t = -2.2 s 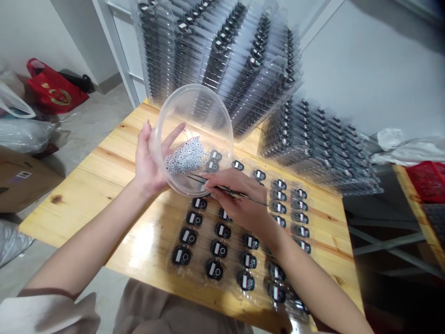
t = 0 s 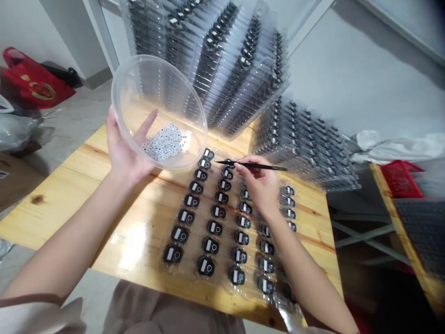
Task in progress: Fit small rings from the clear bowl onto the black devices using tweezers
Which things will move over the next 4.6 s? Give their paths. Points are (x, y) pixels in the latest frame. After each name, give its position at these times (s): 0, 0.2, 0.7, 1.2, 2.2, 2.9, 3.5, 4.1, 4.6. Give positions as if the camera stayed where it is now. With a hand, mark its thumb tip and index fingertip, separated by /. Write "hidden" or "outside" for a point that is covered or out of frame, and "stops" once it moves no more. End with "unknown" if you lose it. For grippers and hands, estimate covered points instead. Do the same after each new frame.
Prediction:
clear plastic bowl of small rings: (160, 114) (163, 117) (163, 116) (166, 117) (171, 121) stops
black tweezers: (251, 165) (238, 166) (236, 166) (239, 166) (237, 166) (236, 167) (234, 170) (228, 174) (227, 177)
left hand: (113, 106)/(158, 115) (120, 109)/(161, 117) (117, 107)/(161, 117) (120, 108)/(163, 117) (123, 110)/(165, 118) stops
right hand: (237, 164)/(239, 162) (226, 166)/(226, 165) (223, 166)/(222, 165) (225, 166)/(226, 164) (224, 165)/(225, 165) (223, 166)/(223, 165) (224, 168)/(221, 168) (220, 171)/(214, 172) (219, 174)/(213, 174)

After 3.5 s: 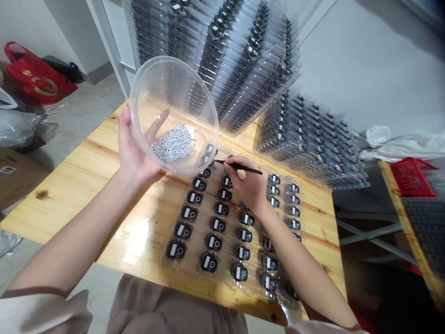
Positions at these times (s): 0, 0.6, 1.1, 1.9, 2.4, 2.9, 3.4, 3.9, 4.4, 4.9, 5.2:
clear plastic bowl of small rings: (175, 116) (173, 114) (174, 115) (193, 137) (197, 142) (198, 141) (172, 114) stops
black tweezers: (238, 167) (233, 171) (232, 174) (234, 185) (233, 184) (236, 182) (271, 163) (241, 165) (240, 166) (244, 167) (241, 176)
left hand: (124, 105)/(169, 112) (124, 104)/(169, 111) (123, 105)/(170, 111) (143, 112)/(183, 121) (146, 115)/(187, 123) (147, 116)/(187, 123) (126, 107)/(169, 114) (123, 104)/(167, 115) (130, 107)/(170, 116) (128, 106)/(170, 115) (126, 105)/(169, 115)
right hand: (228, 165)/(225, 165) (224, 168)/(218, 168) (223, 171)/(217, 171) (216, 181)/(209, 181) (215, 181)/(208, 181) (217, 178)/(212, 179) (261, 159)/(267, 157) (230, 164)/(234, 161) (228, 165)/(233, 162) (230, 168)/(233, 165) (228, 174)/(229, 171)

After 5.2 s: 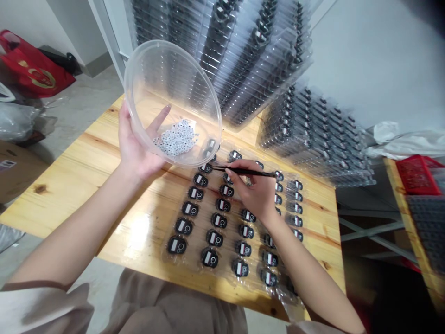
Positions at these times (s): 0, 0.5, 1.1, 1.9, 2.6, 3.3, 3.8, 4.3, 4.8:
clear plastic bowl of small rings: (174, 104) (186, 118) (200, 134) (180, 109) (181, 108) (188, 118) (204, 139) (206, 141) (191, 119)
black tweezers: (245, 172) (247, 188) (231, 183) (259, 194) (240, 190) (307, 195) (245, 194) (246, 192) (297, 260)
right hand: (231, 170)/(232, 167) (226, 181)/(220, 183) (216, 178)/(206, 180) (240, 191)/(244, 191) (225, 188)/(222, 189) (262, 184)/(278, 183) (222, 187)/(219, 189) (225, 186)/(219, 187) (250, 230)/(248, 238)

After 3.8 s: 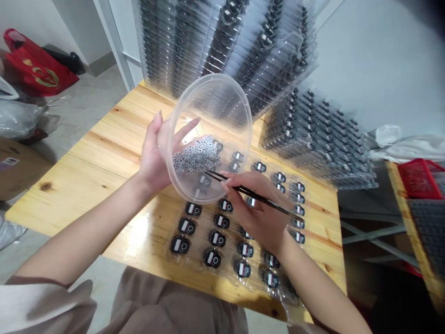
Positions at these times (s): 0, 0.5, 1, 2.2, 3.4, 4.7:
clear plastic bowl of small rings: (208, 139) (211, 141) (195, 119) (195, 115) stops
black tweezers: (250, 194) (251, 192) (303, 260) (235, 235) (232, 216) (221, 234)
left hand: (159, 113)/(200, 121) (161, 115)/(200, 123) (144, 106)/(185, 113) (141, 106)/(186, 112) (137, 109)/(185, 113) (146, 102)/(182, 113)
right hand: (227, 187)/(224, 189) (229, 186)/(224, 187) (254, 230)/(254, 238) (221, 229)/(215, 234) (225, 213)/(220, 214) (215, 225)/(209, 222)

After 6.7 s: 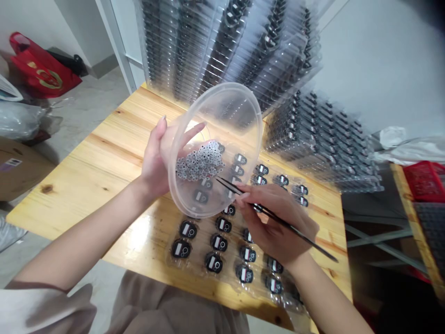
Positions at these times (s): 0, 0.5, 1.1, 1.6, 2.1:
clear plastic bowl of small rings: (213, 150) (216, 154) (204, 128) (195, 117) (197, 115)
black tweezers: (273, 216) (268, 195) (329, 223) (242, 221) (237, 221)
left hand: (163, 119)/(205, 126) (167, 120)/(207, 129) (154, 112)/(195, 119) (145, 108)/(187, 115) (148, 105)/(186, 114)
right hand: (242, 201)/(239, 202) (242, 185)/(240, 184) (272, 205)/(291, 206) (226, 219)/(222, 221) (223, 220)/(218, 222)

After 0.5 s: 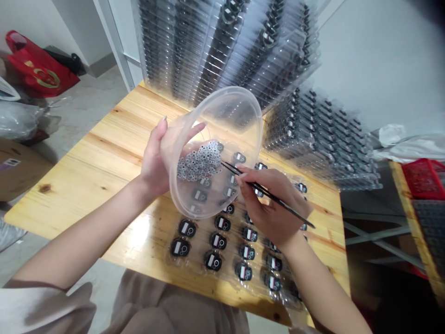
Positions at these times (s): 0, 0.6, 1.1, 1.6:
clear plastic bowl of small rings: (214, 152) (202, 127) (193, 115) (195, 113)
black tweezers: (266, 193) (327, 219) (241, 219) (236, 219)
left hand: (164, 118)/(205, 127) (151, 110)/(193, 117) (142, 106)/(185, 113) (145, 103)/(184, 112)
right hand: (241, 183)/(238, 182) (270, 202)/(289, 203) (224, 217)/(221, 220) (221, 218)/(217, 220)

